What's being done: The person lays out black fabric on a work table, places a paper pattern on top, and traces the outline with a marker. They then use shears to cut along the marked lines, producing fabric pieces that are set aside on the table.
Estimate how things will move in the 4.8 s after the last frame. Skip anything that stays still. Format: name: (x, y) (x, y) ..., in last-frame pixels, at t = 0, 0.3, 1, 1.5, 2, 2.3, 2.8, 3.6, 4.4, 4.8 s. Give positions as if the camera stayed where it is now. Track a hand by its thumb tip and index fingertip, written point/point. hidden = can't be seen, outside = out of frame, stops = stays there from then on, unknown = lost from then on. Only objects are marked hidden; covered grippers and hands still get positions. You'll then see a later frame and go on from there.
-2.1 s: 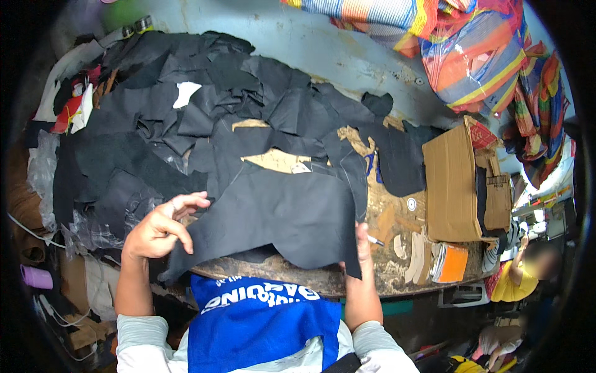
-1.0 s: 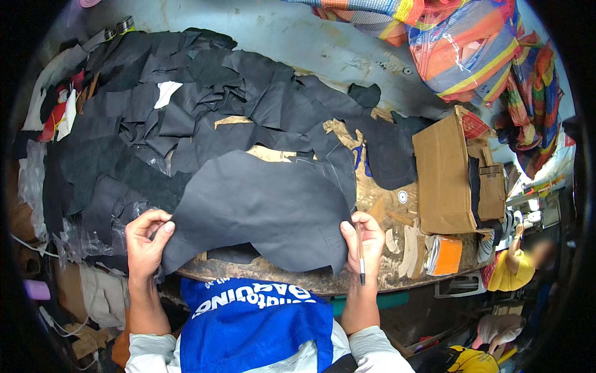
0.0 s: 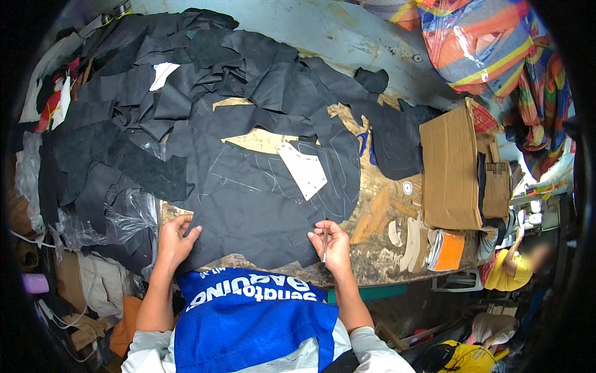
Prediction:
marker pen: (324, 246) (311, 250) (294, 243) (295, 245) (295, 244) (298, 244) (299, 246) (332, 234) (289, 236) (392, 218)
wide rounded black fabric piece: (251, 228) (251, 228) (96, 157) stops
black fabric piece with rough backing: hidden hidden hidden hidden hidden hidden (115, 71) (253, 186) (254, 188) (332, 176)
left hand: (200, 229)/(193, 219) (198, 221)/(195, 214) (165, 109)/(150, 102) (177, 109)/(174, 88) (67, 109)/(58, 96) (123, 66)/(117, 53) (124, 74)/(117, 58) (268, 248)/(273, 228) (252, 236)/(266, 236) (131, 74)/(118, 54)
right hand: (306, 235)/(314, 226) (302, 236)/(311, 228) (290, 221)/(297, 218) (290, 221)/(297, 219) (289, 222)/(296, 219) (290, 222)/(297, 220) (292, 223)/(299, 221) (310, 216)/(312, 202) (263, 222)/(273, 204) (362, 184)/(367, 175)

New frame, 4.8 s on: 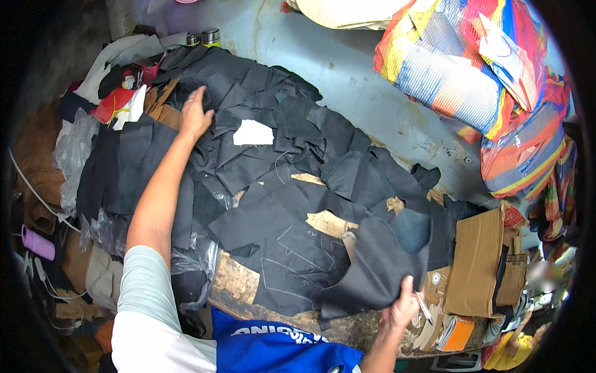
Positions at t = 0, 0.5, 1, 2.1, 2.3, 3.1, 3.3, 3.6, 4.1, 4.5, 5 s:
marker pen: (422, 306) hidden hidden hidden hidden hidden hidden hidden hidden (350, 369) (347, 314)
black fabric piece with rough backing: (382, 266) (468, 343) hidden hidden hidden hidden hidden hidden hidden hidden hidden
long jagged black fabric piece: hidden hidden (199, 116) (316, 216) (311, 217) (264, 203) (271, 209) (287, 213) (310, 247) (295, 260) (300, 262)
left hand: (212, 113)/(203, 88) (193, 97)/(189, 90) (206, 97)/(195, 86) (345, 283)/(353, 270) (337, 291)/(351, 278) (223, 169)/(240, 169) (240, 182)/(246, 177) (252, 182)/(276, 180) (261, 224)/(281, 222) (244, 246)/(256, 241) (236, 258)/(249, 246)
right hand: (406, 277)/(410, 269) (467, 363)/(467, 361) (397, 293)/(414, 287) (361, 175)/(377, 164) (346, 234)/(360, 225) (335, 281)/(344, 277) (331, 298)/(339, 296) (329, 309)/(335, 308) (334, 341)/(338, 342) outside (348, 295)/(354, 295)

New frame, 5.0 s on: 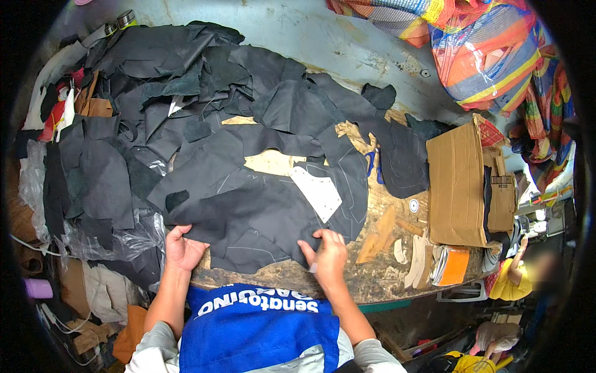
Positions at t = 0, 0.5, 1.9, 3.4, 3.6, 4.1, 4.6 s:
marker pen: (317, 261) (344, 269) (341, 209) (362, 230) (364, 228) (359, 227) (289, 245)
white and brown paper pattern: (319, 193) (319, 193) (317, 191) (347, 195) (348, 196) (343, 205) (316, 210)
long jagged black fabric piece: (251, 213) (230, 212) (233, 216) (241, 253) (240, 251) (236, 250) (257, 244)
left hand: (185, 224)/(196, 208) (156, 231)/(169, 211) (131, 246)/(112, 229) (219, 249)/(214, 233) (210, 248)/(205, 230) (209, 244)/(205, 225) (212, 190)/(192, 152)
right hand: (312, 239)/(320, 238) (310, 242)/(324, 242) (332, 203)/(349, 193) (360, 206)/(369, 205) (361, 206)/(371, 205) (365, 200)/(367, 195) (286, 231)/(290, 225)

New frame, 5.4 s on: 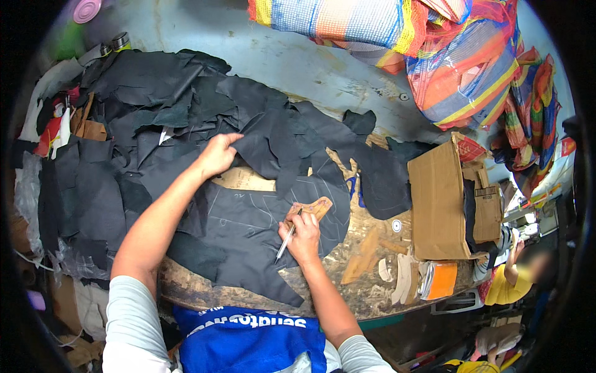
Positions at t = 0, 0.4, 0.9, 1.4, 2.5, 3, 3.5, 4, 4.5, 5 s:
marker pen: (286, 240) (310, 229) (373, 224) (357, 200) (312, 239) (325, 260) (342, 202) (300, 216) (356, 213) (382, 119)
narrow black fabric strip: (265, 149) (258, 182) (261, 221) (276, 219) (329, 135) (329, 135) hidden hidden hidden hidden
curved black fabric scrap: hidden hidden hidden (269, 142) (261, 174) (266, 224) (337, 126) (337, 126) hidden hidden
tapered black fabric piece: hidden hidden hidden hidden (249, 104) (249, 104) (255, 106) (246, 104) (212, 159) (290, 145)
left hand: (232, 149)/(244, 137) (238, 166)/(255, 153) (197, 214)/(202, 192) (200, 196)/(203, 168) (235, 174)/(241, 146) (217, 238)/(227, 228) (252, 123)/(233, 115) (230, 114)/(245, 105) (156, 192)/(180, 155) (234, 157)/(234, 161)
right hand: (282, 225)/(290, 220) (306, 225)/(283, 186) (331, 187)/(342, 167) (350, 198)/(354, 194) (279, 211)/(284, 198) (302, 236)/(305, 231) (326, 183)/(338, 176) (287, 197)/(266, 190) (352, 178)/(336, 141) (355, 102)/(351, 102)

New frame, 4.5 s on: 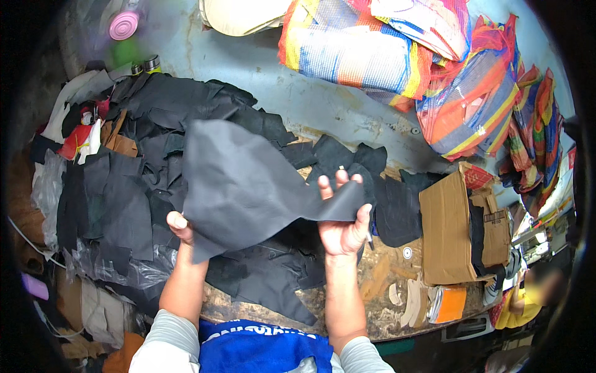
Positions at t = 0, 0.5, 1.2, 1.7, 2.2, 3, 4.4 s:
marker pen: (369, 238) (394, 153) (329, 180) (325, 228) (341, 257) (394, 280) (310, 249)
tapered black fabric piece: (247, 186) (311, 177) (337, 145) (337, 145) (337, 145) (337, 145) hidden
broad black fabric piece: (251, 126) (251, 126) (254, 130) (279, 163) (277, 260) (288, 252) (343, 157)
left hand: (191, 210)/(215, 180) (260, 185)/(260, 189) (227, 131)/(230, 125) (230, 115)/(243, 115) (227, 254)/(236, 257) (210, 266)/(216, 236) (231, 121)/(234, 111)
right hand: (366, 207)/(353, 175) (370, 139)/(367, 138) (321, 176)/(335, 162) (316, 213)/(298, 193) (317, 261)/(320, 250) (361, 263)/(368, 249) (294, 238)/(295, 223)

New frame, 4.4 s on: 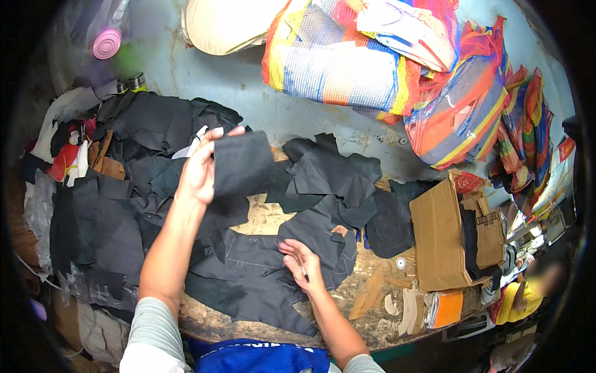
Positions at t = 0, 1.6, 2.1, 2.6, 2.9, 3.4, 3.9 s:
marker pen: (303, 268) (345, 293) (344, 252) (327, 200) (318, 208) (322, 194) (236, 233)
long jagged black fabric piece: (256, 303) (173, 283) (78, 220) stops
oblong black fabric scrap: (239, 168) (293, 301) (288, 269) (313, 175) (307, 176) stops
small black fabric piece with traced lines: hidden hidden hidden (235, 146) (237, 157) (134, 189) (143, 209)
left hand: (216, 144)/(218, 133) (128, 246)/(131, 220) (74, 157)/(66, 134) (251, 191)/(260, 165) (227, 149)/(228, 136) (143, 173)/(151, 169) (134, 188)/(137, 171)
right hand: (286, 258)/(286, 242) (331, 285)/(325, 282) (318, 246)/(315, 237) (328, 191)/(332, 194) (317, 199)/(325, 198) (316, 186)/(321, 192) (217, 216)/(235, 193)

